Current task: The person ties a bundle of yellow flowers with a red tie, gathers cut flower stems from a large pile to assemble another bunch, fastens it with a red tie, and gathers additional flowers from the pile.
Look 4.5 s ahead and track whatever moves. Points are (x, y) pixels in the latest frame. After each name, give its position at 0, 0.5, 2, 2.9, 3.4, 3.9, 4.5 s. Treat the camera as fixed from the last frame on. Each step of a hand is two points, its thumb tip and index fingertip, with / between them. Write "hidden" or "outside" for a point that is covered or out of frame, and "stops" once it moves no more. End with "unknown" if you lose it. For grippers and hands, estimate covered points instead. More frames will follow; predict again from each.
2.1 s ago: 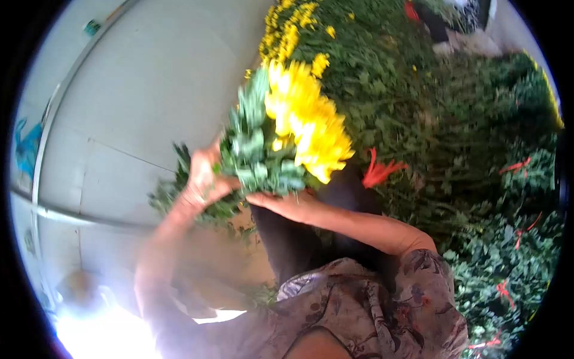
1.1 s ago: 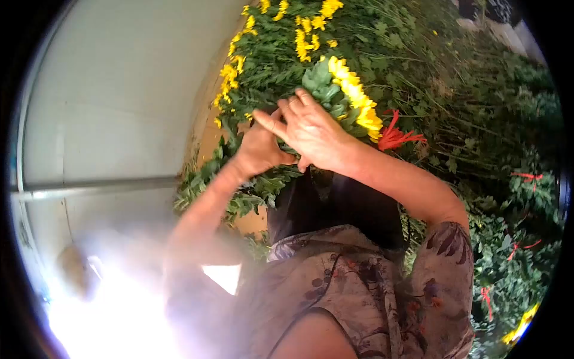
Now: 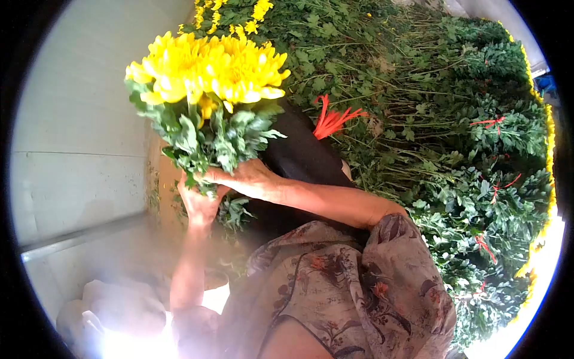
bunch of yellow chrysanthemums: (206, 121) (202, 115) (209, 160) stops
red tie: hidden (313, 91) (242, 138) (251, 114) (244, 136) (238, 131) (243, 132)
left hand: (226, 184)/(215, 169) (213, 173)/(202, 151) (255, 145)/(248, 137) (254, 130)/(249, 125) (241, 119)/(248, 125) (234, 126)/(237, 129) (238, 130)/(231, 127)
right hand: (200, 179)/(202, 160) (319, 112)/(323, 113) (219, 121)/(221, 122) (246, 94)/(240, 112) (247, 110)/(247, 127) (246, 136)/(246, 124) (251, 122)/(249, 119)

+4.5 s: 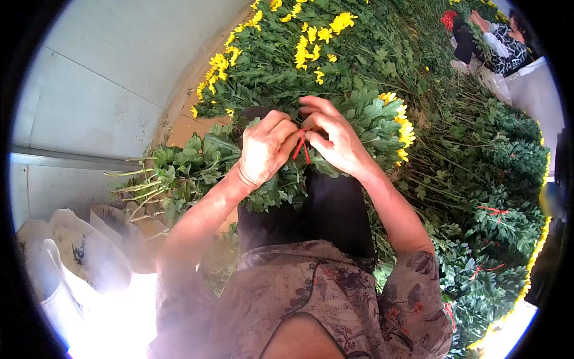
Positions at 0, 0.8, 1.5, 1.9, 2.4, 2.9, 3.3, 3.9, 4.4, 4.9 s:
bunch of yellow chrysanthemums: (283, 151) (283, 151) (283, 151) (283, 151) (283, 151) (283, 151) (225, 177) (254, 174) (285, 162) (385, 162)
red tie: (302, 139) (271, 156) (293, 152) (294, 144) (291, 145) (284, 149) (270, 176) stops
left hand: (297, 135)/(294, 129) (291, 110)/(283, 127) (295, 145)/(297, 142) (295, 145)/(294, 138) (291, 148)/(298, 140) (292, 155)/(294, 146) (286, 181)/(288, 161) (215, 217)/(194, 186) (169, 196)/(164, 183) (189, 179)/(182, 168)
right hand: (312, 133)/(311, 128) (292, 172)/(304, 167) (307, 152)/(310, 141) (304, 146)/(310, 147) (309, 154)/(309, 146) (307, 151)/(308, 146) (320, 161)/(328, 135) (352, 163)/(324, 140) (381, 162)/(360, 139) (386, 157)/(367, 132)

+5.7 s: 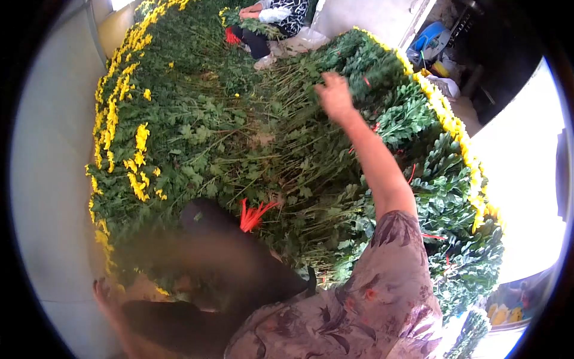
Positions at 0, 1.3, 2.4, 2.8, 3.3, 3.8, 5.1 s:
bunch of yellow chrysanthemums: hidden (139, 260) (147, 263) (144, 256) (148, 273) (162, 273) (168, 275)
left hand: (112, 290)/(100, 280) (122, 276)/(128, 281) (129, 276)/(137, 275) (142, 271)/(156, 272) (180, 291)/(180, 289) (185, 293)/(184, 291) (181, 293)/(165, 279)
right hand: (324, 95)/(319, 86) (173, 249)/(169, 245) (185, 249)/(189, 248) (178, 245)/(176, 239) (179, 264)/(163, 240) (187, 267)/(184, 256) (191, 265)/(186, 253)

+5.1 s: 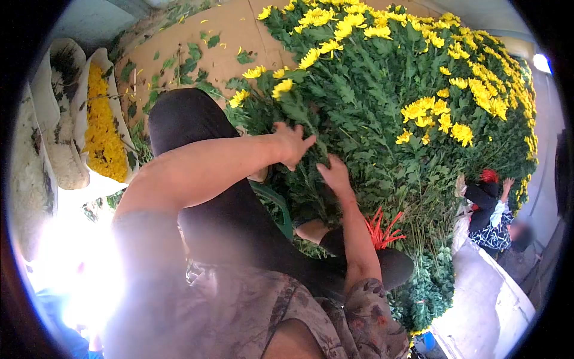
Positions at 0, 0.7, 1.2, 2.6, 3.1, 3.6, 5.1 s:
bunch of yellow chrysanthemums: (305, 130) (380, 138) (362, 131) (278, 150) (291, 147) (301, 138) (313, 136)
left hand: (291, 171)/(306, 137) (359, 123)/(345, 113) (361, 123)/(347, 119) (269, 129)/(273, 124) (284, 126)/(283, 121) (302, 116)/(301, 113) (299, 125)/(308, 116)
right hand: (317, 166)/(329, 154) (373, 171)/(372, 167) (360, 167)/(362, 177) (348, 142)/(361, 129) (346, 128)/(358, 123) (336, 141)/(346, 128) (417, 156)/(420, 152)

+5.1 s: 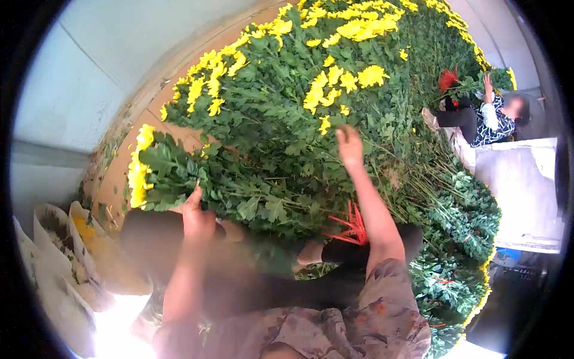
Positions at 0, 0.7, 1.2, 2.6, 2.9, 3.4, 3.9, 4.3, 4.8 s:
bunch of yellow chrysanthemums: (220, 188) (229, 176) (228, 178) (206, 187) (194, 209) (185, 287) (179, 275) (124, 268) (163, 202)
leafy stems with small yellow blooms: hidden hidden hidden hidden hidden (229, 198) (207, 197) (450, 69) (282, 153)
left hand: (202, 188)/(208, 177) (211, 184)/(218, 177) (225, 194)/(223, 187) (209, 188)/(218, 176) (193, 216)/(196, 205) (152, 296)/(154, 291) (145, 290)/(146, 286) (127, 269)/(127, 263) (125, 194)/(135, 178)
right hand: (338, 132)/(341, 126) (379, 96)/(390, 85) (381, 71)/(392, 63) (228, 233)/(229, 174) (239, 254)/(230, 222) (274, 221)/(266, 202) (259, 227)/(257, 202) (439, 108)/(447, 100) (310, 182)/(322, 167)

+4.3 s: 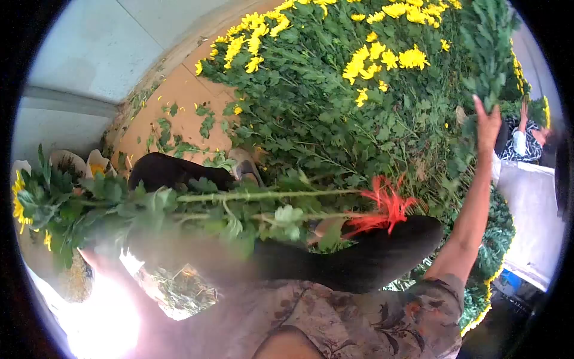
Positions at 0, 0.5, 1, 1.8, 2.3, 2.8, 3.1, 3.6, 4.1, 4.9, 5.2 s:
bunch of yellow chrysanthemums: (135, 211) (189, 140) (172, 153) (167, 162) (193, 109) (206, 109) (193, 121) (187, 128) (194, 106) (189, 113) (147, 147)
leafy stems with small yellow blooms: (489, 63) (316, 118) hidden hidden hidden hidden hidden hidden hidden hidden hidden
left hand: (137, 212)/(138, 207) (151, 128)/(164, 114) (136, 159)/(146, 143) (142, 164)/(148, 155) (174, 99)/(184, 91) (178, 123)/(189, 97) (174, 106)/(175, 102) (158, 117)/(167, 110) (173, 106)/(184, 95) (178, 116)/(176, 95) (143, 162)/(143, 150)
right hand: (476, 97)/(484, 92) (339, 151)/(353, 140) (327, 140)/(335, 129) (310, 169)/(305, 150) (322, 126)/(328, 97) (277, 161)/(263, 127) (254, 173)/(251, 147) (305, 132)/(309, 127) (258, 137)/(245, 109) (217, 142)/(222, 105) (185, 190)/(183, 141)

